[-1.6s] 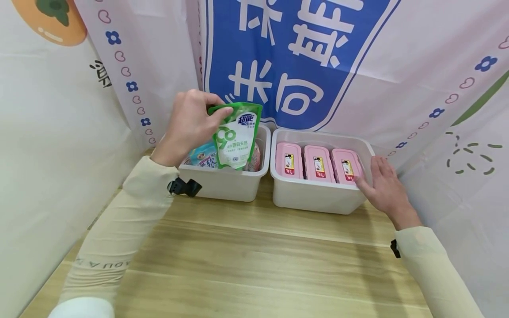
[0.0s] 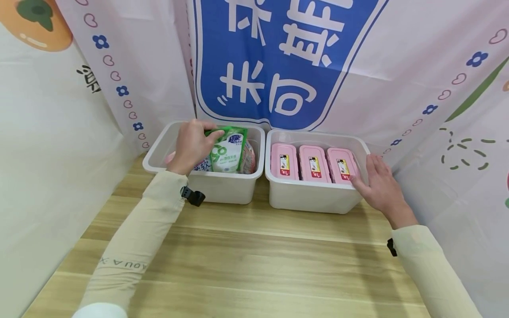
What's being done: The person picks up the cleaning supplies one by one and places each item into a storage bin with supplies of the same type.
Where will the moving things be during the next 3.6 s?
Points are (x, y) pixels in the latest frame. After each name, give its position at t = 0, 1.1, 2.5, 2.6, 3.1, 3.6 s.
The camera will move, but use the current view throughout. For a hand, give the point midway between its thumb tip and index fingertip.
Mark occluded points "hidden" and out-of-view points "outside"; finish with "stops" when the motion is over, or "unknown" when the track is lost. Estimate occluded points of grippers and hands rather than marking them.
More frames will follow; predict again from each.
green and white detergent pouch: (228, 151) (227, 159) (230, 163) stops
left hand: (217, 131) (217, 145) (218, 153) (219, 154) (217, 157) (212, 157)

